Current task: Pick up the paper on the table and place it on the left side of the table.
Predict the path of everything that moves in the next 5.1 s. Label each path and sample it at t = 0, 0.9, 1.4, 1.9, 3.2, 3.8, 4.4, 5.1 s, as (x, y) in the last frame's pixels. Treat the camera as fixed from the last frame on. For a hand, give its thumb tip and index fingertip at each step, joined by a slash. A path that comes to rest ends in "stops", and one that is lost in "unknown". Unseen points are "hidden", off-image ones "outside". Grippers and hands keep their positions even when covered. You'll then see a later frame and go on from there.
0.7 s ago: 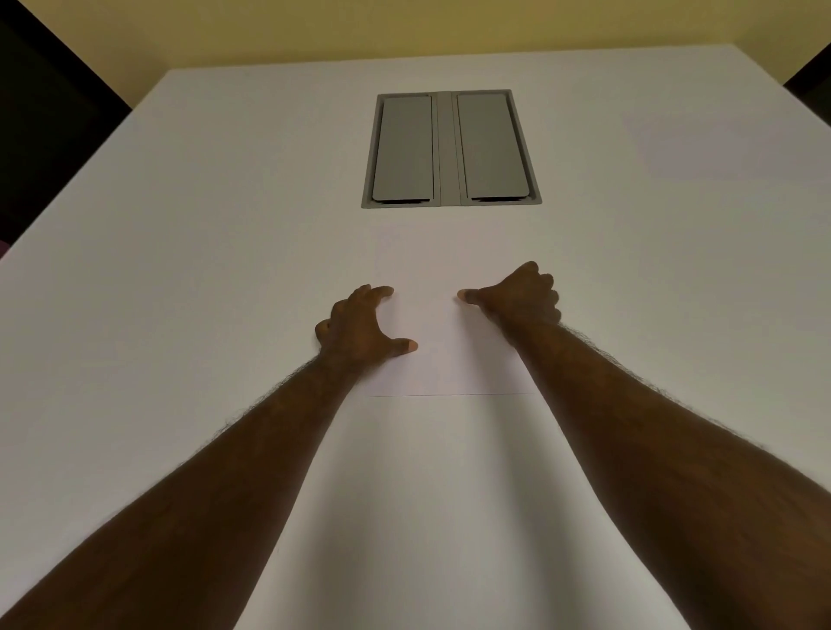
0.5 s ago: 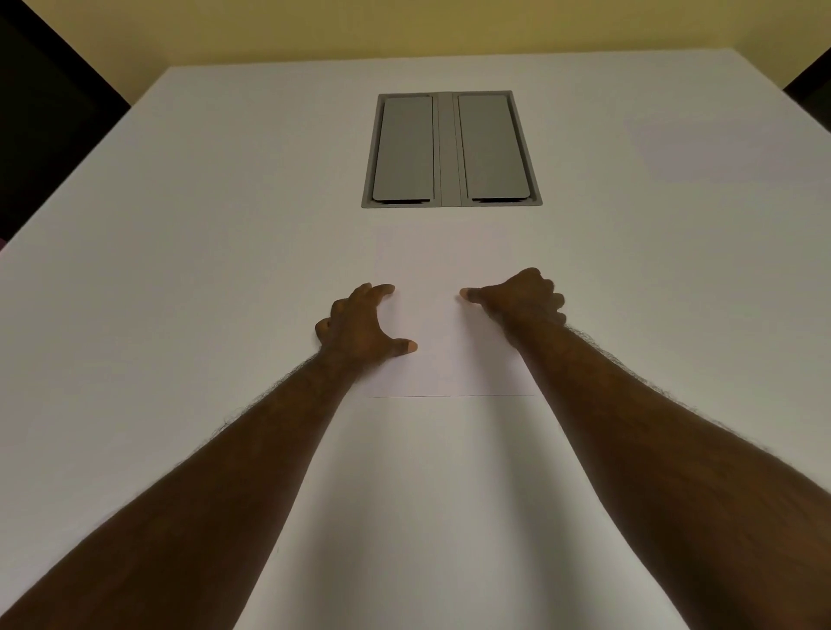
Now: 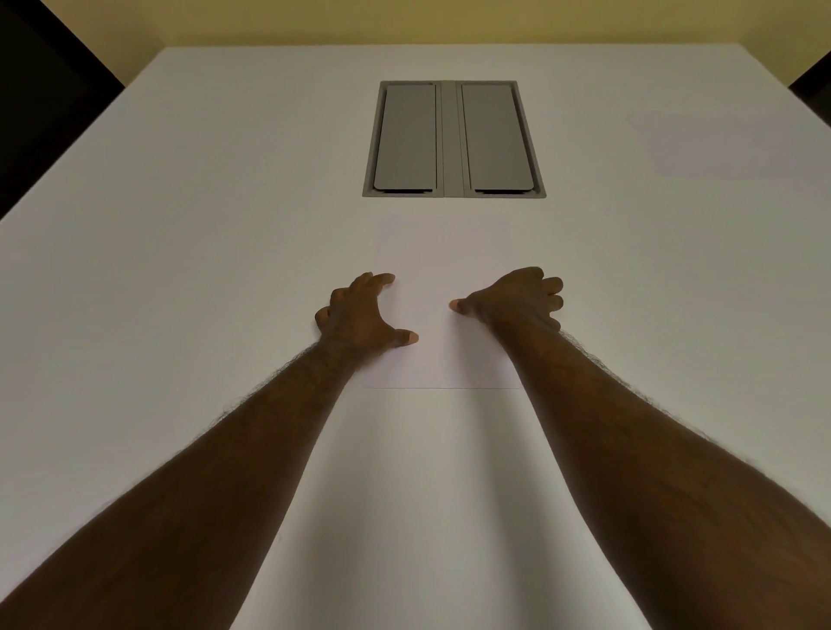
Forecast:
white sheet of paper: (444, 295) (451, 274) (375, 374) hidden hidden hidden hidden outside
left hand: (415, 333)/(388, 274) (387, 289)/(334, 265) (21, 429)/(34, 411) unknown
right hand: (454, 302)/(528, 287) (521, 289)/(520, 280) (591, 362)/(593, 316) unknown

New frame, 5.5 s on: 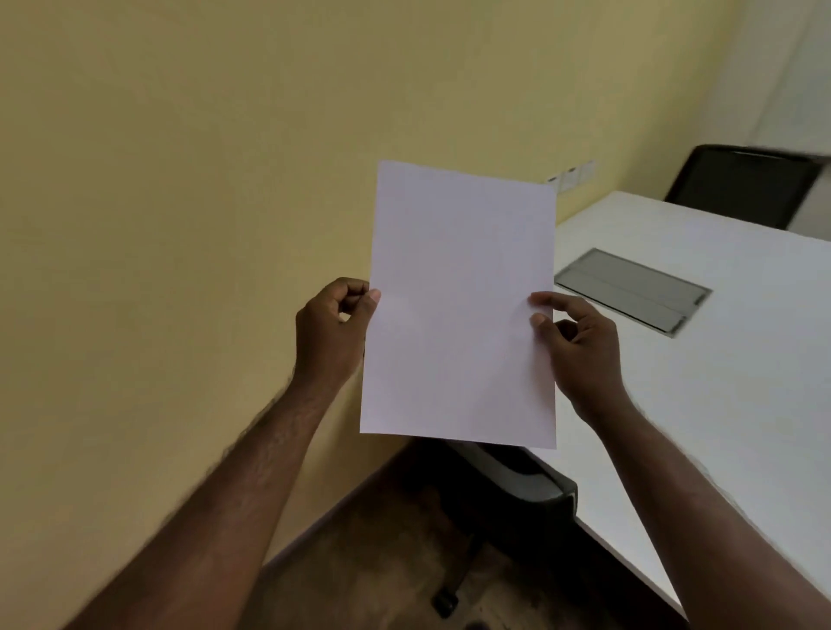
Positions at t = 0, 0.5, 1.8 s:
white sheet of paper: (462, 304) (545, 272) (541, 370)
left hand: (381, 286)/(380, 286) (489, 243)/(494, 242) (513, 347)/(520, 344)
right hand: (544, 316)/(536, 300) (602, 290)/(599, 278) (565, 389)/(579, 382)

